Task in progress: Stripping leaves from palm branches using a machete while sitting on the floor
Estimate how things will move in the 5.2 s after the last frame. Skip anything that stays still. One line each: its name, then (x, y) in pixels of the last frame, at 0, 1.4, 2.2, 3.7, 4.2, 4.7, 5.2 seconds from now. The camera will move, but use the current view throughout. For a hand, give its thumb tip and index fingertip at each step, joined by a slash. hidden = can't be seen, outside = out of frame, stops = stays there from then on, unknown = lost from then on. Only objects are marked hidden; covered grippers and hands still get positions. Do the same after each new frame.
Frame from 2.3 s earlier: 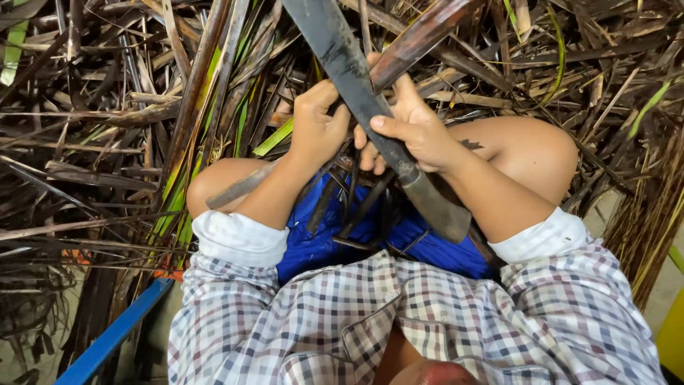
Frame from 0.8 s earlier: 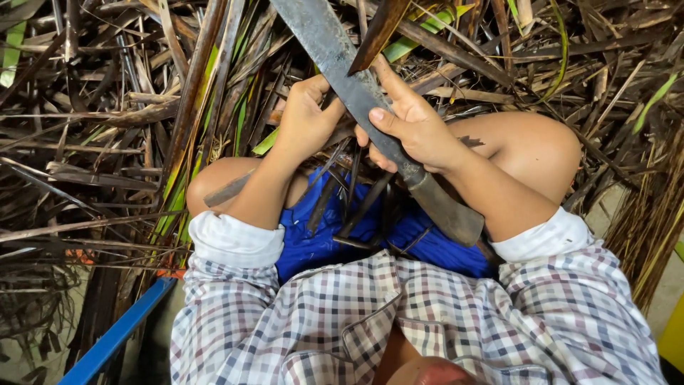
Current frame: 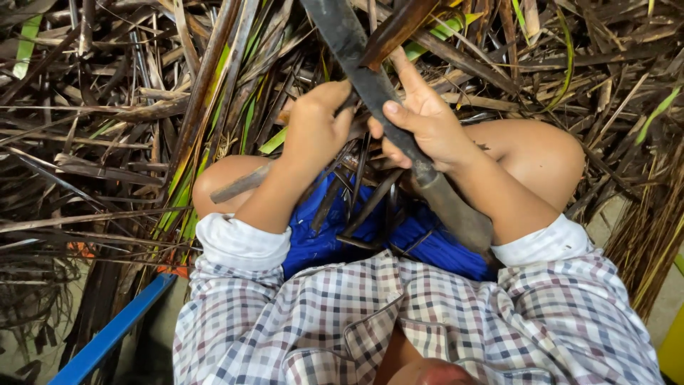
machete: (385, 107) (460, 98) (466, 95) (463, 83) (466, 86) (393, 85) (358, 102)
dried palm leaflet with thin midrib: (395, 32) (451, 19) (416, 34) (370, 48) (398, 75) (400, 70) (381, 64)
left hand: (342, 111)/(361, 88) (347, 102)/(359, 83) (340, 96)/(334, 126) (279, 111)/(289, 121) (240, 150)/(246, 145) (291, 134)/(293, 130) (306, 137)/(315, 120)
right hand: (387, 109)/(394, 43) (454, 58)/(460, 3) (461, 50)/outside (463, 34)/outside (466, 24)/outside (392, 84)/(386, 52) (369, 119)/(356, 82)

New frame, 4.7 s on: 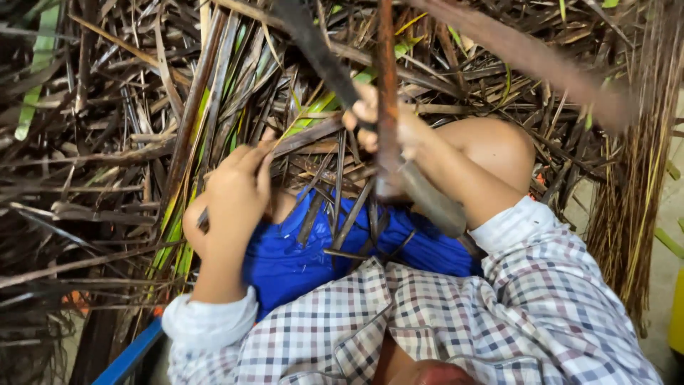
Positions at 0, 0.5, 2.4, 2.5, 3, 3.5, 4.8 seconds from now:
machete: (355, 105) (327, 123) (471, 42) (461, 39) (406, 69) (292, 118) (319, 115)
dried palm leaflet with thin midrib: (358, 91) (341, 88) hidden hidden (303, 27) (352, 42) (402, 42)
left hand: (270, 157)/(272, 153) (284, 158)/(290, 143) unknown
right hand: (353, 103)/(345, 79) (338, 136)/(323, 107) outside outside (395, 65)/(401, 56) (337, 157)/(322, 124) (360, 155)/(347, 86)

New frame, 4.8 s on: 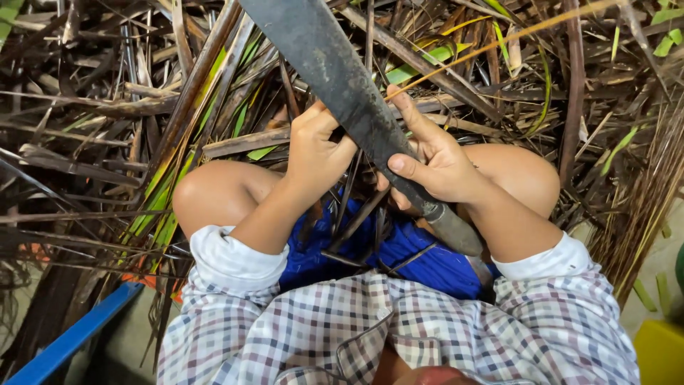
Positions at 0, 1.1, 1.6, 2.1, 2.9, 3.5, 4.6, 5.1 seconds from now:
machete: (358, 112) (381, 103) (348, 101) (426, 101) (405, 99) (441, 101) (472, 103) (453, 100)
dried palm leaflet with thin midrib: (470, 53) (455, 39) (443, 59) (478, 50) (487, 58) (488, 56) (428, 81) (473, 70)
left hand: (363, 114)/(370, 105) (354, 110)/(364, 113) (352, 118)/(363, 129) (358, 116)/(365, 119) (371, 123)/(376, 122) (363, 123)/(373, 120) (350, 123)/(359, 122) (349, 124)/(358, 123)
right hand: (392, 166)/(396, 88) (408, 159)/(418, 75) (395, 172)/(395, 94) (434, 145)/(451, 64) (427, 154)/(437, 78) (450, 145)/(472, 66) (471, 133)/(502, 48) (458, 141)/(489, 50)

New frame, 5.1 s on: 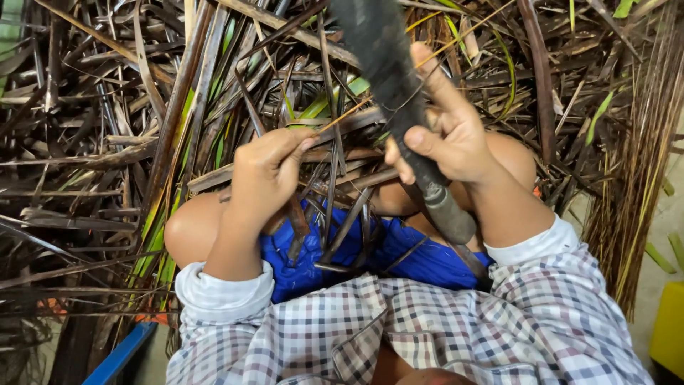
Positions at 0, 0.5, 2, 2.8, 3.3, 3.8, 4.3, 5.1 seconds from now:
machete: (399, 102) (413, 104) (420, 102) (470, 103) (469, 104) (477, 97) (482, 93) (346, 105)
dried palm leaflet with thin midrib: (411, 71) (408, 65) (376, 88) (340, 88) (319, 116) (254, 127) (224, 121) (384, 76)
left hand: (307, 141)/(316, 138) (310, 125)/(304, 104) (284, 136)/(292, 133) (205, 141)/(219, 140) (151, 210)/(162, 208) (52, 241)/(53, 240) (12, 253)/(13, 240) (290, 152)/(296, 150)
right hand: (411, 140)/(422, 49) (416, 134)/(433, 43) (426, 128)/(439, 45) (470, 96)/(498, 15) (470, 81)/(494, 7) (484, 59)/outside (495, 48)/outside (383, 164)/(381, 84)

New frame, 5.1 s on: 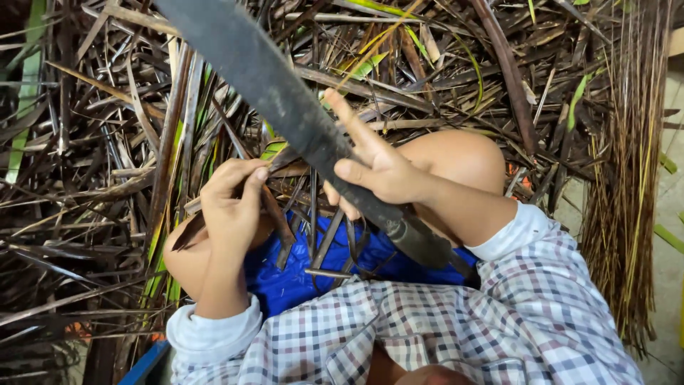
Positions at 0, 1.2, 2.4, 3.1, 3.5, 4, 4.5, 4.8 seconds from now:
machete: (299, 118) (384, 113) (410, 110) (410, 107) (427, 106) (396, 105) (392, 105) (391, 108)
dried palm leaflet with thin midrib: (337, 88) (308, 136) (277, 171) (257, 175) (40, 192) (528, 365) outside (309, 210)
left hand: (265, 167)/(269, 164) (206, 230)/(212, 225) (147, 308)/(157, 303) (132, 328)/(140, 321) (87, 270)/(96, 304) outside outside (153, 235)/(198, 253)
right hand: (340, 168)/(330, 96) (392, 125)/(399, 49) (406, 99)/(428, 25) (409, 88)/(431, 15) (429, 49)/outside (388, 60)/(382, 52) (383, 60)/(378, 49) (381, 63)/(375, 52)

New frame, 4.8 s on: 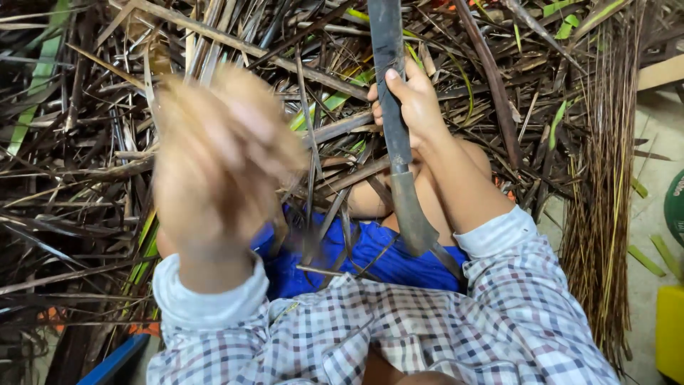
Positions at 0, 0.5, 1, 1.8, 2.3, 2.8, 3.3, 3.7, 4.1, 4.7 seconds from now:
machete: (393, 112) (389, 114) (370, 119) (333, 129) (344, 132) (321, 132) (362, 128) (356, 126) (348, 127) (352, 133)
dried palm leaflet with thin midrib: (325, 170) (236, 118) (347, 110) (324, 83) (318, 80) (292, 88) (287, 96) (284, 92) (277, 94) (256, 116)
left hand: (204, 153)/(231, 185) (230, 118)/(233, 115) (331, 154)/(344, 141) (302, 103)/(320, 98) (280, 105)/(292, 105) (280, 112)/(288, 125) (268, 115)/(279, 120) (265, 111)/(274, 116) (259, 111)/(270, 117) (258, 119)/(267, 110)
right hand: (388, 70)/(383, 61) (386, 92)/(382, 44) (365, 106)/(360, 83) (334, 136)/(328, 129) (348, 123)/(342, 118) (335, 144)/(331, 137) (352, 115)/(347, 104) (349, 123)/(345, 110) (345, 121)/(341, 111) (350, 118)/(354, 116)

